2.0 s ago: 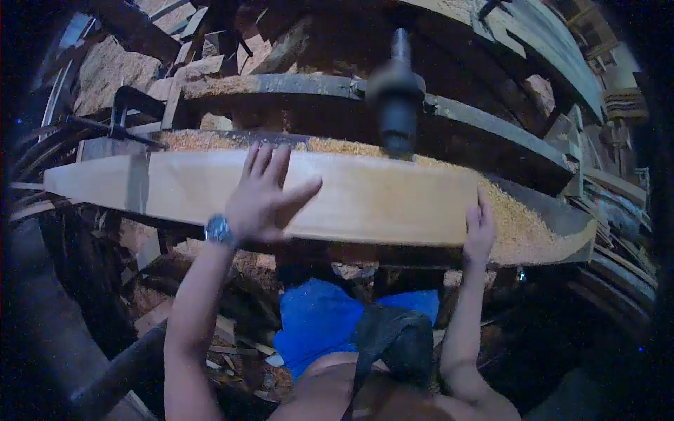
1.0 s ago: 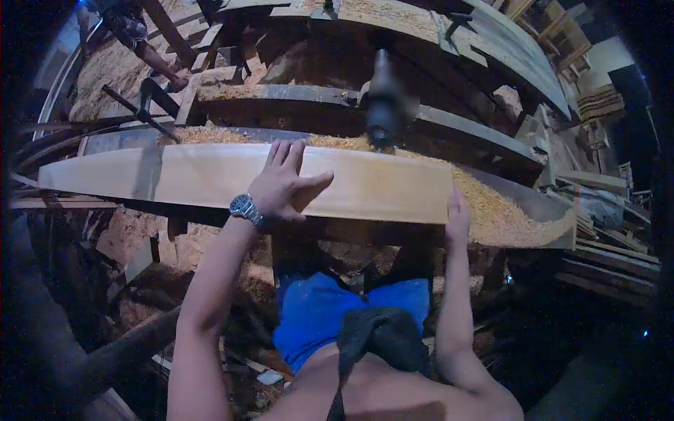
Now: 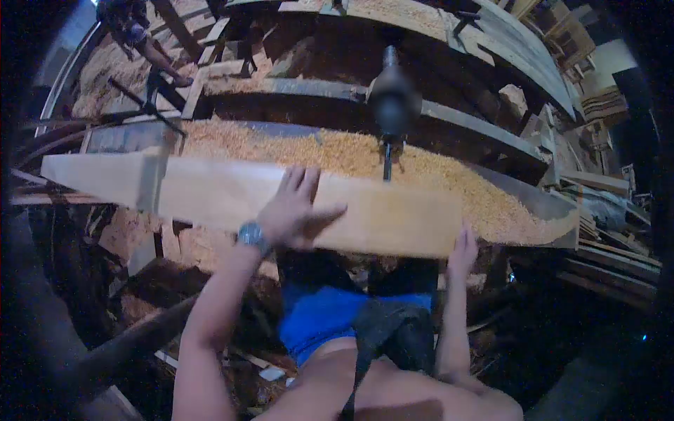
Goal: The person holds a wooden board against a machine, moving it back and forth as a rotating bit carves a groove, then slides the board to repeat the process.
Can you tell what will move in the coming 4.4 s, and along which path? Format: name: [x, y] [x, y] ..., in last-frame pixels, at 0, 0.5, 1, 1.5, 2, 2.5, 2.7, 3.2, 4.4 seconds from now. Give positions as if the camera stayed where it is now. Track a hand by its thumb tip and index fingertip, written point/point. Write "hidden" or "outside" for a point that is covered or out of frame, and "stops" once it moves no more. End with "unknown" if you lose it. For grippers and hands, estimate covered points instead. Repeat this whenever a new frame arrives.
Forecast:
long pale wooden board: [265, 203] [267, 213] [265, 213] [265, 202] [269, 174] [270, 169] [267, 207] [270, 209] [264, 183]
left hand: [311, 235]/[342, 207] [314, 250]/[348, 221] [315, 243]/[348, 218] [319, 240]/[356, 209] [333, 215]/[367, 179] [337, 209]/[370, 173] [332, 247]/[368, 218] [342, 246]/[378, 217] [340, 214]/[375, 167]
right hand: [463, 229]/[463, 220] [463, 237]/[460, 228] [463, 238]/[459, 233] [471, 223]/[464, 224] [473, 191]/[469, 191] [474, 187]/[470, 182] [475, 234]/[472, 228] [478, 229]/[478, 223] [465, 185]/[470, 190]

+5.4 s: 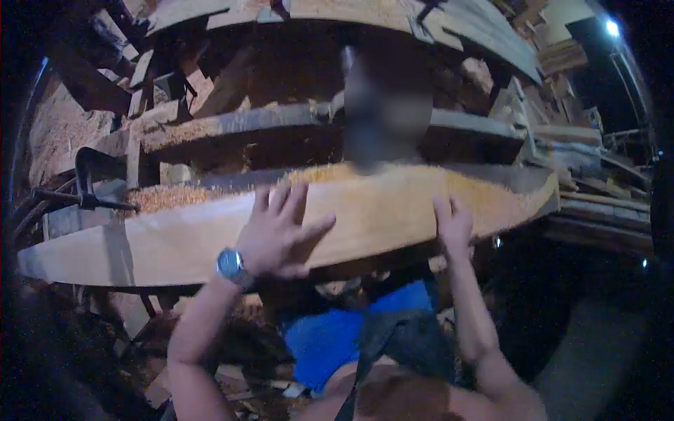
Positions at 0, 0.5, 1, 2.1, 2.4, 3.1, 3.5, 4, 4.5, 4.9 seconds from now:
long pale wooden board: [244, 236] [253, 233] [257, 264] [248, 279] [281, 279] [303, 274] [310, 273] [321, 272] [324, 258] [335, 206]
left hand: [303, 270]/[333, 215] [302, 269]/[329, 216] [297, 286]/[331, 243] [274, 300]/[291, 259] [290, 288]/[308, 268] [300, 291]/[307, 268] [314, 286]/[319, 266] [312, 284]/[317, 264] [313, 266]/[318, 243] [325, 243]/[304, 212]
right hand: [438, 209]/[441, 206] [433, 198]/[435, 195] [440, 229]/[441, 225] [398, 298]/[398, 246] [412, 297]/[394, 254] [417, 283]/[406, 256] [419, 276]/[413, 248] [438, 245]/[442, 237] [430, 259]/[447, 220] [454, 180]/[443, 160]

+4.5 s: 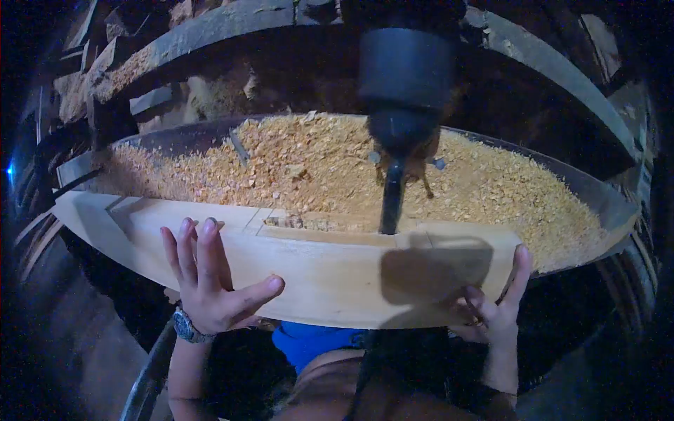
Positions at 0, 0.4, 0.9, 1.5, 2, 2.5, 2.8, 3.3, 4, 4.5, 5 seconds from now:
long pale wooden board: [290, 274] [293, 230] [263, 236] [263, 252] [249, 242] [256, 266] [246, 266] [265, 254] [244, 230] [248, 235] [252, 264]
left hand: [269, 283]/[271, 266] [268, 287]/[253, 209] [229, 298]/[214, 200] [293, 317]/[295, 237] [278, 290]/[307, 229] [288, 300]/[325, 274] [286, 306]/[320, 284] [317, 309]/[358, 272] [157, 263]/[149, 221] [140, 251]/[127, 216] [246, 295]/[244, 247]
right hand: [458, 300]/[512, 247] [560, 247]/[555, 164] [470, 280]/[472, 224] [496, 295]/[506, 249] [508, 270]/[527, 228] [485, 319]/[504, 264] [489, 315]/[505, 269] [503, 304]/[527, 256] [581, 223]/[582, 212] [569, 220]/[573, 225] [546, 246]/[552, 236]

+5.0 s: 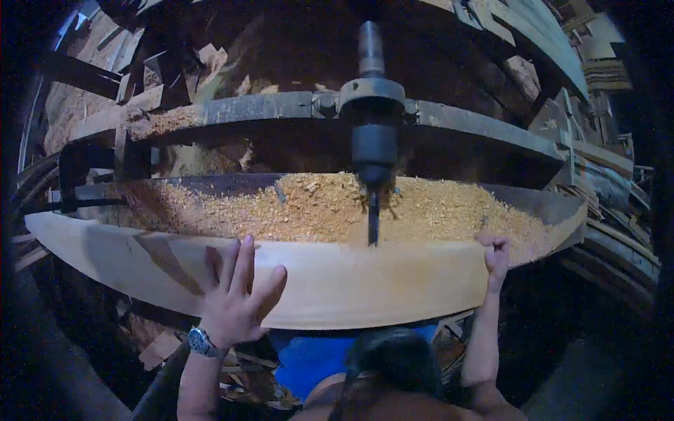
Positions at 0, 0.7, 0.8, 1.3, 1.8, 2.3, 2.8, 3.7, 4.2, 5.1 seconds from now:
long pale wooden board: [274, 284] [270, 274] [266, 292] [268, 262] [280, 248] [266, 272] [256, 306] [239, 254] [304, 265] [286, 249]
left hand: [269, 309]/[278, 260] [278, 313]/[277, 259] [272, 329]/[278, 281] [258, 300]/[263, 246] [256, 295]/[258, 227] [255, 315]/[251, 253] [251, 346]/[248, 286] [242, 286]/[243, 220] [298, 275]/[323, 232] [318, 291]/[332, 226]
right hand: [490, 242]/[493, 235] [486, 235]/[495, 238] [482, 251]/[490, 253] [481, 214]/[489, 219] [481, 194]/[488, 201] [478, 218]/[486, 224] [470, 254]/[473, 259] [422, 272]/[409, 217] [468, 282]/[457, 246] [498, 221]/[500, 183]

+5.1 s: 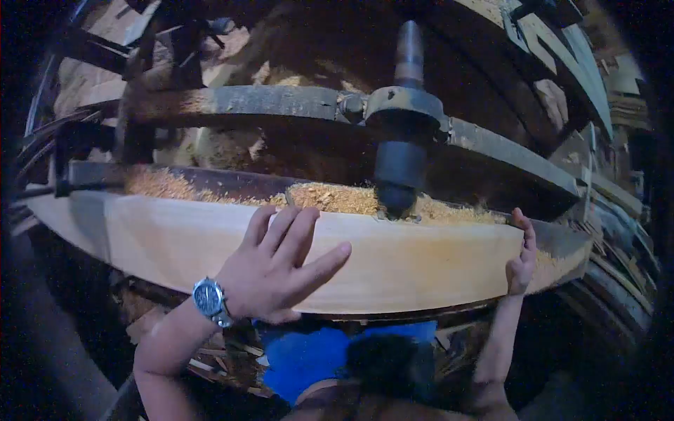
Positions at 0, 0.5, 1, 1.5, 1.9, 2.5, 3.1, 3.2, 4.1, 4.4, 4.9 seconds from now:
long pale wooden board: [290, 261] [264, 262] [282, 259] [308, 261] [329, 280] [306, 300] [336, 263] [316, 260] [270, 262] [247, 308] [260, 330]
left hand: [319, 315]/[343, 249] [233, 306]/[254, 256] [237, 306]/[250, 241] [238, 257]/[261, 216] [315, 282]/[346, 244] [318, 308]/[346, 282] [339, 302]/[348, 240] [324, 306]/[348, 243] [247, 314]/[256, 241] [251, 352]/[256, 291] [265, 351]/[252, 304]
right hand: [512, 259]/[519, 216] [468, 272]/[488, 232] [457, 267]/[483, 221] [449, 295]/[432, 267] [483, 310]/[487, 287] [471, 334]/[479, 310] [524, 272]/[530, 232] [522, 262]/[530, 221] [433, 281]/[466, 222] [399, 352]/[435, 292] [400, 339]/[404, 309]

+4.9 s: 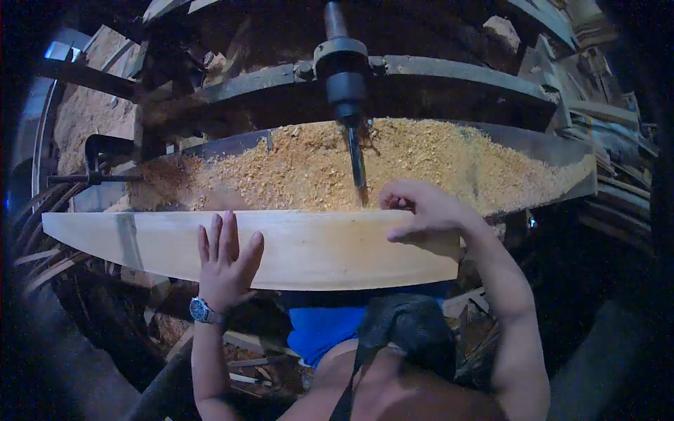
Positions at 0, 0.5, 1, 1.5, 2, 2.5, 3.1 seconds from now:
long pale wooden board: [261, 249] [282, 229] [272, 222] [285, 227] [294, 184] [295, 170] [294, 198]
left hand: [272, 282]/[255, 233] [257, 262]/[245, 225] [241, 243]/[244, 218] [264, 248]/[272, 225] [269, 211]/[269, 180] [271, 186]/[285, 156] [324, 212]/[357, 172]
right hand: [392, 238]/[389, 211] [435, 217]/[448, 203] [392, 257]/[405, 192] [424, 265]/[417, 194] [423, 217]/[428, 172] [436, 203]/[396, 149] [470, 211]/[467, 177]

